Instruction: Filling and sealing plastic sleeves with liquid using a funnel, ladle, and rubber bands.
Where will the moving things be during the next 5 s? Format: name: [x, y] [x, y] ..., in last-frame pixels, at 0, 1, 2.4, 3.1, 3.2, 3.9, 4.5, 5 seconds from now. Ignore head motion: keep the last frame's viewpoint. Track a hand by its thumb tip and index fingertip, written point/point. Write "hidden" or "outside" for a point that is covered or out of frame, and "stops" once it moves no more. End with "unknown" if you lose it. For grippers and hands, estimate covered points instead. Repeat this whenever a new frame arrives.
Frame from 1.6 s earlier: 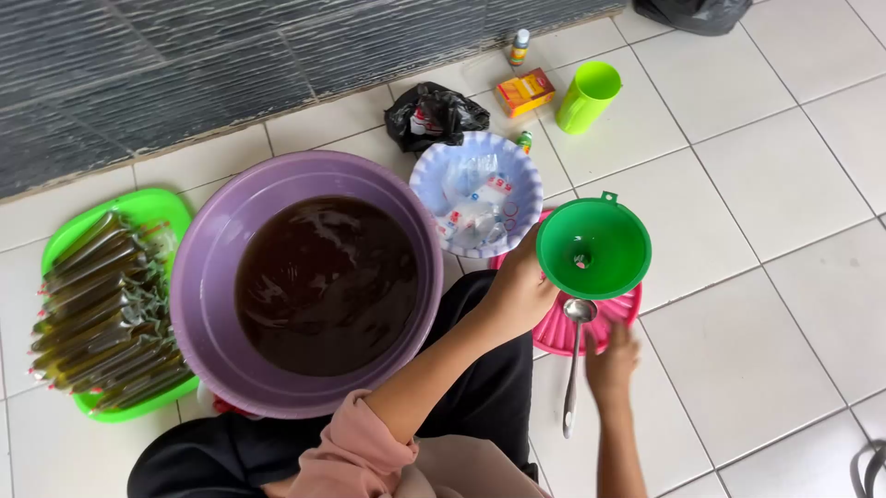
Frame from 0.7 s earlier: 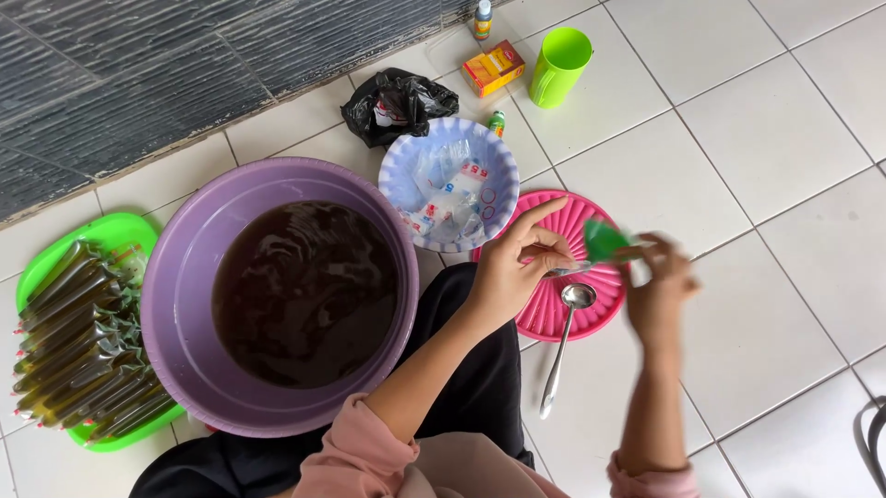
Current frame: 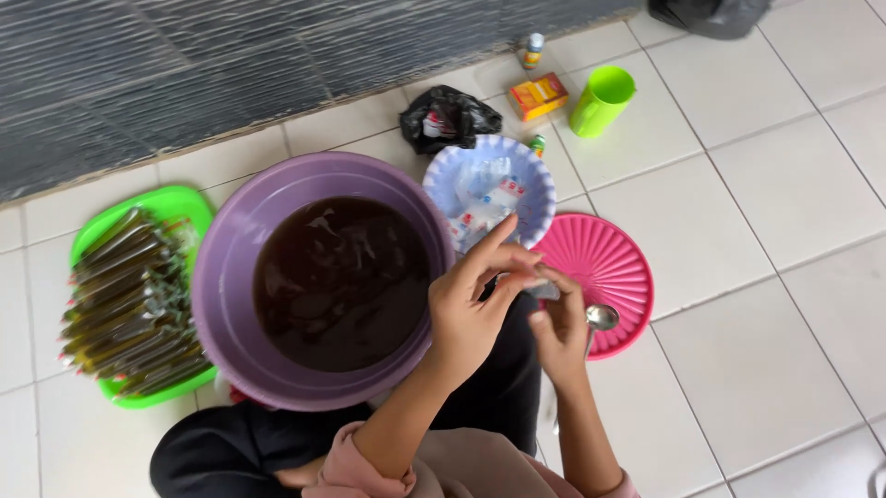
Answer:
plastic sleeve filled with brown liquid: [540, 288] [322, 400] [205, 474] [256, 459] [274, 445] [262, 495] outside outside
left hand: [535, 269]/[513, 218] [297, 360]/[279, 370] [215, 447]/[221, 427] [234, 462]/[238, 456] [222, 462]/[233, 459] [210, 479]/[231, 476] [211, 486]/[244, 492] [229, 454]/[253, 462]
right hand: [528, 308]/[544, 269] [340, 385]/[322, 387] [208, 445]/[203, 431] outside/[281, 381] [277, 430]/[307, 400] [279, 497]/[253, 450] outside/[277, 477] outside/[263, 468]

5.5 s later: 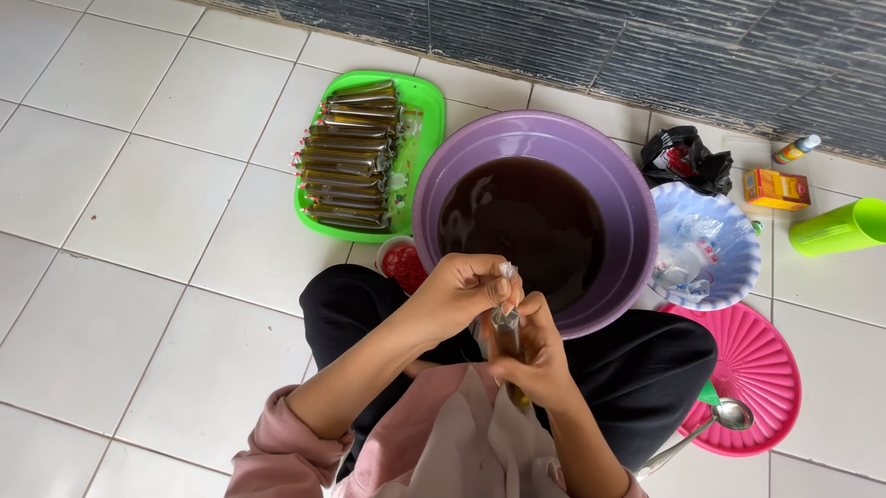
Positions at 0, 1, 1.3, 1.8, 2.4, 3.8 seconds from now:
plastic sleeve filled with brown liquid: [509, 350] [340, 310] [347, 287] [346, 295] [364, 294] [520, 309]
left hand: [522, 277]/[516, 307] [314, 250]/[332, 268] [331, 246]/[341, 259] [330, 249]/[342, 262] [344, 253]/[356, 265] [535, 264]/[540, 271]
right hand: [482, 368]/[513, 319] [410, 288]/[405, 287] [398, 242]/[393, 247] [398, 265]/[405, 263] [399, 257]/[401, 259] [679, 236]/[677, 253]

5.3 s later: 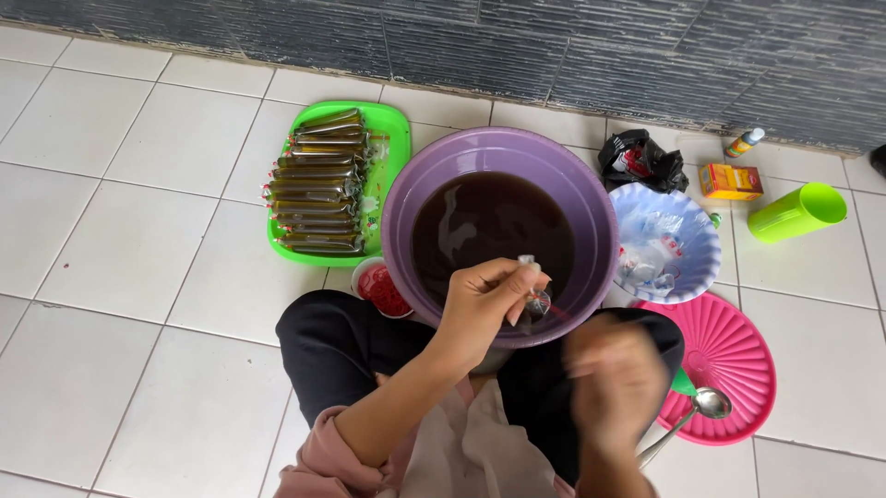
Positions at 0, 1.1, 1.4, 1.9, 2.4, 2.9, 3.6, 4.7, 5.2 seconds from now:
plastic sleeve filled with brown liquid: [533, 307] [536, 349] [497, 361] [496, 299] [466, 344] [469, 307] [484, 325] [492, 318] [500, 295]
red rubber band: [556, 313] [506, 346] [518, 310] [500, 305] [482, 300] [468, 290] [490, 310] hidden [510, 296]
left hand: [536, 268]/[548, 275] [507, 297]/[521, 309] [495, 304]/[502, 302] [485, 311]/[497, 294] [453, 258]/[463, 270] [429, 262]/[443, 273] [489, 290]/[492, 301] [510, 323]/[516, 307] [511, 277]/[491, 285]
right hand: [611, 359]/[587, 366] [507, 392]/[487, 415] [545, 307]/[547, 328] [485, 331]/[477, 337] [515, 336]/[494, 347] [521, 296]/[485, 286] [485, 312]/[485, 317] [517, 317]/[513, 311] [531, 310]/[528, 304]

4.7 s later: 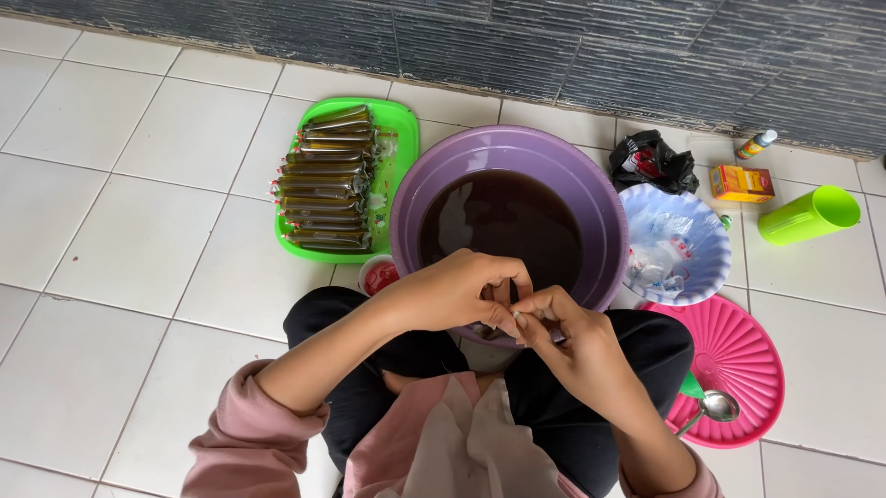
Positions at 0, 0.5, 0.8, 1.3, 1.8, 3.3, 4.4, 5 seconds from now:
plastic sleeve filled with brown liquid: [498, 324] [507, 300] [537, 304] [524, 306] [511, 320] [515, 378] [511, 300] [510, 291]
red rubber band: hidden [517, 302] [553, 298] [540, 308] [529, 305] [524, 344] [518, 304] [514, 289]
left hand: [517, 329]/[523, 313] [518, 282]/[498, 291] [533, 303]/[531, 318] [520, 317]/[537, 336] [501, 310]/[493, 300] [516, 330]/[511, 334] [495, 300]/[499, 297] [502, 295]/[496, 284]
right hand: [524, 323]/[519, 317] [539, 317]/[536, 311] [572, 317]/[598, 270] [545, 302]/[542, 282] [518, 300]/[553, 280] [571, 352]/[580, 329] [536, 327]/[546, 299] [529, 307]/[528, 275]

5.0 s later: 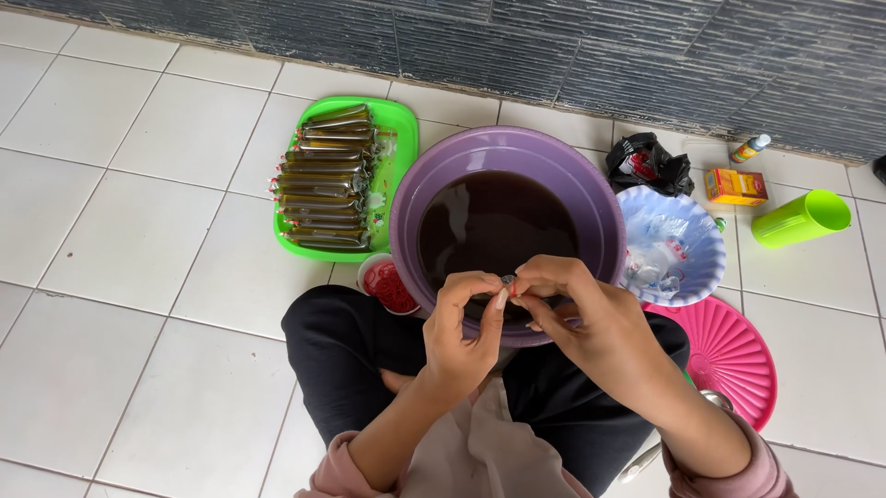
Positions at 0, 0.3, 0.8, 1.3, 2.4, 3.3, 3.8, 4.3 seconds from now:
plastic sleeve filled with brown liquid: [507, 293] [489, 313] [493, 293] [435, 275] [330, 176] hidden hidden hidden
red rubber band: [511, 290] [513, 289] [494, 287] [398, 258] hidden hidden hidden hidden
left hand: [499, 297]/[493, 285] [503, 300]/[497, 289] [481, 288]/[466, 271] [381, 259]/[385, 250] [300, 188]/[295, 161] [569, 283]/[578, 263] [633, 273]/[632, 258] [622, 258]/[631, 221]
right hand: [526, 309]/[525, 277] [524, 303]/[527, 286] [543, 264]/[528, 250] [475, 287]/[459, 283] [358, 182]/[363, 155] [599, 305]/[595, 294] [660, 255]/[662, 247] [622, 229]/[620, 230]

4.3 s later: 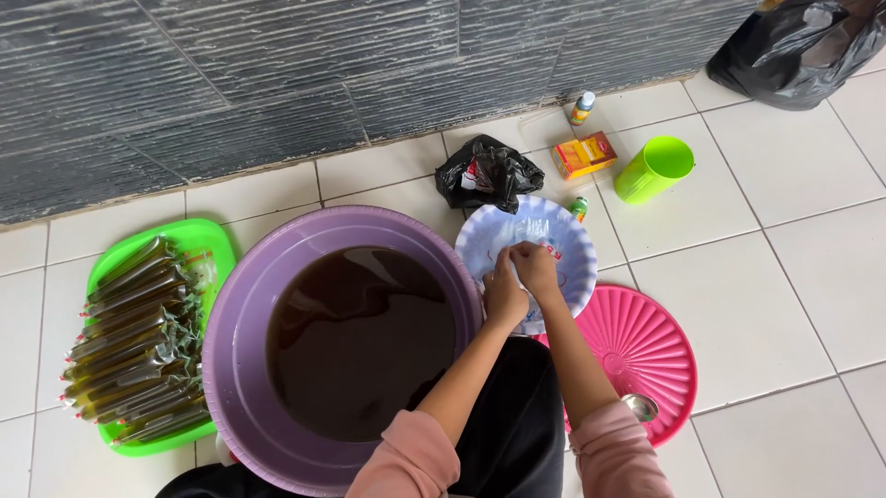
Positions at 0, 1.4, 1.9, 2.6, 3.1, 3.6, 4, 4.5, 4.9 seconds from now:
green plastic funnel: [622, 416] [622, 416] [620, 392] outside outside outside outside outside outside
metal ladle: [630, 415] [630, 415] [630, 415] [630, 415] [630, 415] [630, 415] [630, 415] [630, 415] [634, 441]
empty clear plastic sleeve: hidden [576, 418] [589, 476] outside outside outside outside outside outside
left hand: [512, 296]/[506, 251] [582, 354]/[601, 363] [605, 443]/[611, 442] outside outside outside outside outside/[449, 494] outside
right hand: [508, 250]/[507, 250] [590, 420]/[579, 420] [616, 409]/[626, 408] outside outside outside outside outside [613, 456]/[629, 471]

